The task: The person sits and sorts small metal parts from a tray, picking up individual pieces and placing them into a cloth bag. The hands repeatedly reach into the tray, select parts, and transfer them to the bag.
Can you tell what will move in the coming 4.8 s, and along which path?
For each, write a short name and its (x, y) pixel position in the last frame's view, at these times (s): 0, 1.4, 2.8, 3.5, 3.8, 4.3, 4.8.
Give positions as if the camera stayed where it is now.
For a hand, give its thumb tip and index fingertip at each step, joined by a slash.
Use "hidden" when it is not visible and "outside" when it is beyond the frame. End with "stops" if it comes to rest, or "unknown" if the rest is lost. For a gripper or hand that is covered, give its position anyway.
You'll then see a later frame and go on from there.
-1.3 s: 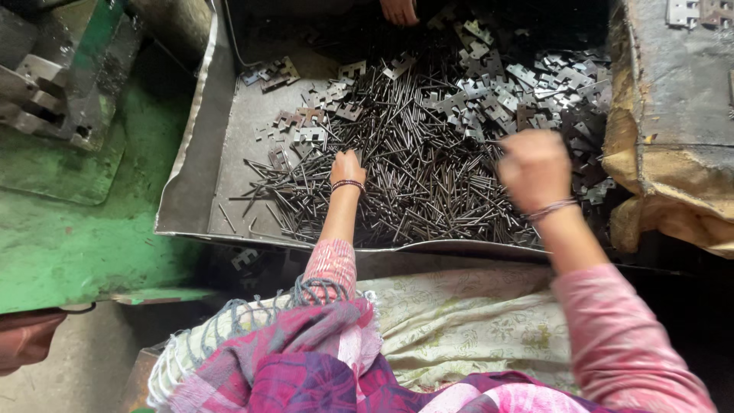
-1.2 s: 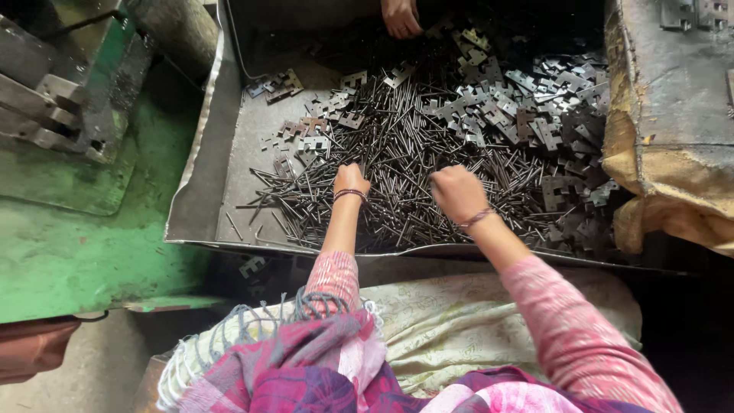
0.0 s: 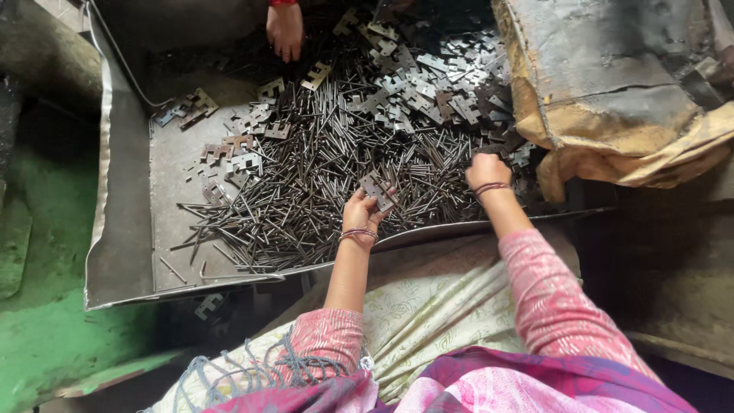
dark notched hinge leaf: (482, 154) (393, 167) (384, 195) (391, 189) (400, 201) (403, 199) (401, 191)
right hand: (470, 168)/(475, 168) (397, 173)/(404, 168) (385, 205)/(390, 191) (389, 194)/(394, 184) (398, 219)/(393, 197) (400, 216)/(400, 197) (395, 201)/(401, 185)

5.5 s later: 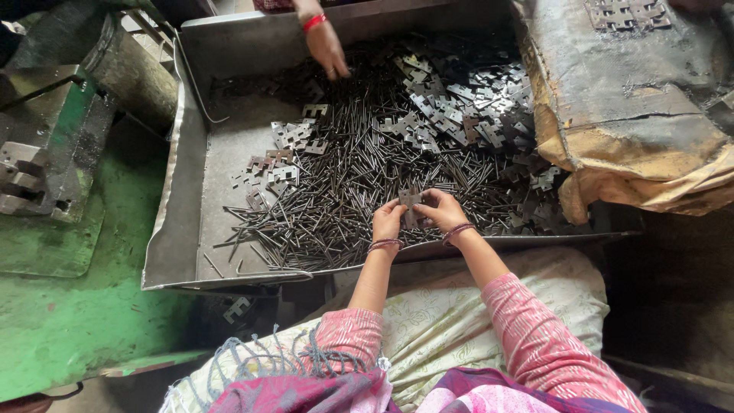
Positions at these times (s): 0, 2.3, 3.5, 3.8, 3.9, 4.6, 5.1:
grey notched hinge leaf: (408, 203) hidden (569, 79) (569, 79) (569, 79) hidden hidden
silver notched hinge leaf: (283, 174) (274, 195) (354, 201) (387, 204) (388, 208) (396, 213) (393, 210)
rusty notched hinge leaf: hidden hidden hidden hidden hidden (428, 198) (400, 194)
left hand: (403, 206)/(407, 198) (273, 189)/(274, 183) (356, 177)/(358, 173) (388, 193)/(383, 188) (391, 200)/(386, 194) (382, 195)/(391, 195) (385, 192)/(394, 197)
right hand: (415, 206)/(416, 199) (521, 156)/(518, 138) (468, 217)/(466, 202) (486, 184)/(486, 183) (492, 176)/(493, 173) (436, 186)/(430, 181) (398, 198)/(394, 190)

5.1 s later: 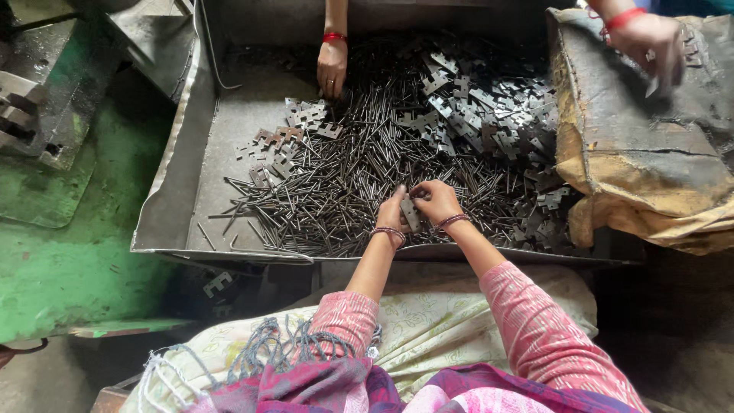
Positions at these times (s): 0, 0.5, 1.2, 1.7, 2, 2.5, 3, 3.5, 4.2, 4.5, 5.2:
rusty notched hinge leaf: (419, 196) (424, 213) hidden hidden hidden hidden hidden hidden hidden hidden hidden
brownish steel hinge leaf: hidden hidden hidden hidden (315, 127) (341, 143) hidden hidden (404, 195) (405, 201) (405, 204)
left hand: (402, 191)/(410, 198) (421, 200)/(425, 189) (432, 212)/(436, 207) (341, 173)/(343, 171) (330, 142)/(325, 139) (332, 154)/(335, 140) (385, 183)/(383, 183) (382, 183)/(375, 180) (404, 197)/(399, 187) (401, 194)/(399, 186) (395, 200)/(396, 192)
right hand: (416, 200)/(413, 191) (421, 223)/(423, 194) unknown

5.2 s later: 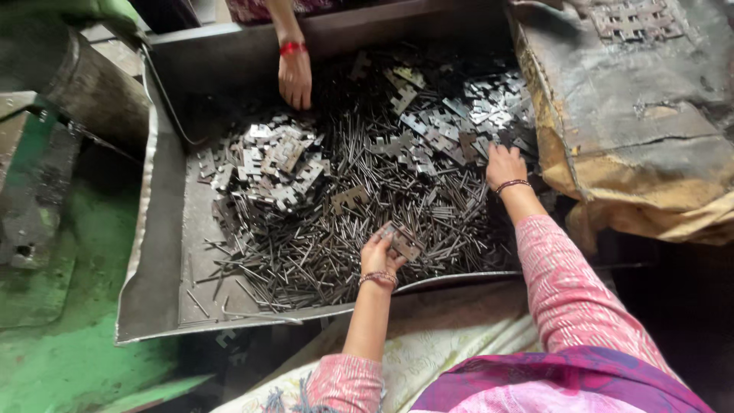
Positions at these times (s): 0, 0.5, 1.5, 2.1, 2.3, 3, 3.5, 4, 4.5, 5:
brownish steel hinge leaf: (400, 241) (405, 245) (396, 240) (401, 238) (397, 231) (544, 168) (697, 101) hidden hidden hidden
dark notched hinge leaf: (495, 142) (482, 152) (411, 252) (412, 241) (403, 231) hidden hidden hidden hidden hidden
brass-tinted hinge leaf: (349, 198) (349, 198) (349, 198) (349, 198) (349, 198) (353, 202) (374, 214) (396, 227) (409, 240) (407, 240)
left hand: (389, 235)/(390, 223) (392, 234)/(395, 222) (390, 229)/(395, 214) (400, 226)/(398, 212) (394, 225)/(395, 210) (352, 205)/(353, 197) (355, 193)/(344, 199) (401, 225)/(394, 215) (406, 233)/(402, 221) (405, 235)/(407, 225)
right hand: (492, 162)/(491, 150) (473, 180)/(488, 168) (416, 265)/(403, 241) (414, 261)/(404, 233) (417, 251)/(407, 229) unknown

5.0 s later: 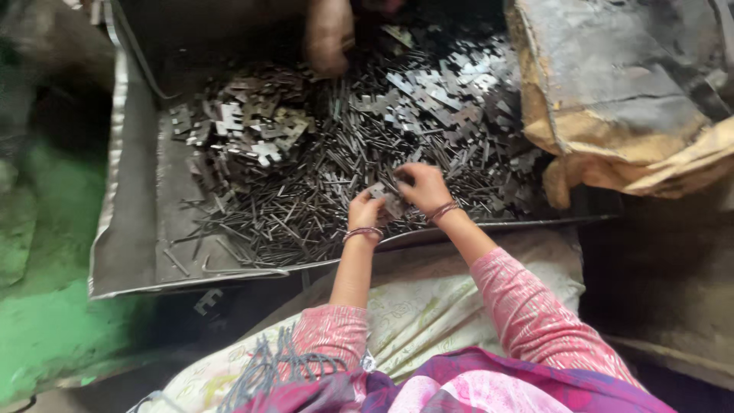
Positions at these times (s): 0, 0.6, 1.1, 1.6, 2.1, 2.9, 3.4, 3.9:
brass-tinted hinge leaf: (385, 200) (385, 195) (387, 199) (389, 196) (389, 196) (532, 93) (606, 79) (622, 80)
grey steel hinge leaf: hidden hidden hidden (480, 164) (400, 199) hidden hidden hidden
left hand: (383, 198)/(385, 189) (379, 195)/(380, 183) (381, 195)/(380, 184) (383, 194)/(385, 183) (377, 189)/(386, 181) (348, 169)/(343, 162) (264, 150)/(262, 152) (309, 170)/(310, 170)
right hand: (405, 182)/(401, 170) (515, 140)/(519, 134) (502, 151)/(506, 143) (466, 176)/(468, 166) (400, 213)/(406, 187) (536, 114)/(538, 94) (600, 93)/(613, 67) (441, 192)/(434, 172)

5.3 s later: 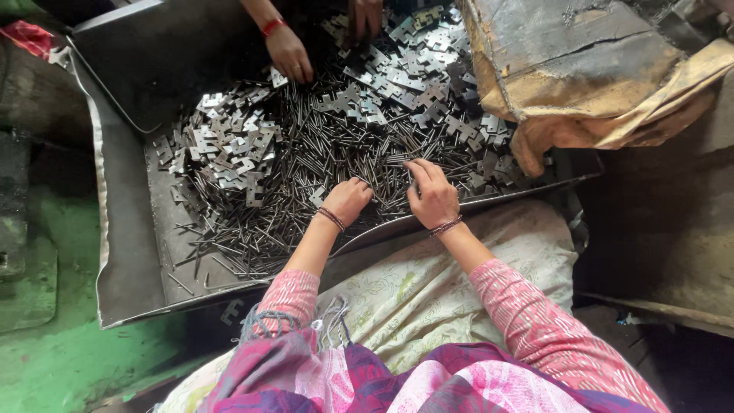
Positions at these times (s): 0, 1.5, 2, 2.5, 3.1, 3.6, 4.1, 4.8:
silver notched hinge leaf: hidden hidden hidden (355, 169) (363, 182) stops
shiny steel hinge leaf: hidden hidden hidden hidden hidden hidden (448, 146) (357, 185)
left hand: (361, 198)/(364, 195) (364, 176)/(374, 168) (366, 195)/(370, 192) (358, 165)/(356, 161) (366, 180)/(368, 174) (361, 180)/(365, 172) (364, 177)/(368, 168) (362, 178)/(370, 174)
right hand: (413, 183)/(407, 160) (414, 179)/(407, 160) (413, 181)/(406, 161) (415, 185)/(411, 171) (373, 187)/(383, 188) (458, 128)/(459, 119) (443, 149)/(446, 141) (375, 199)/(356, 186)

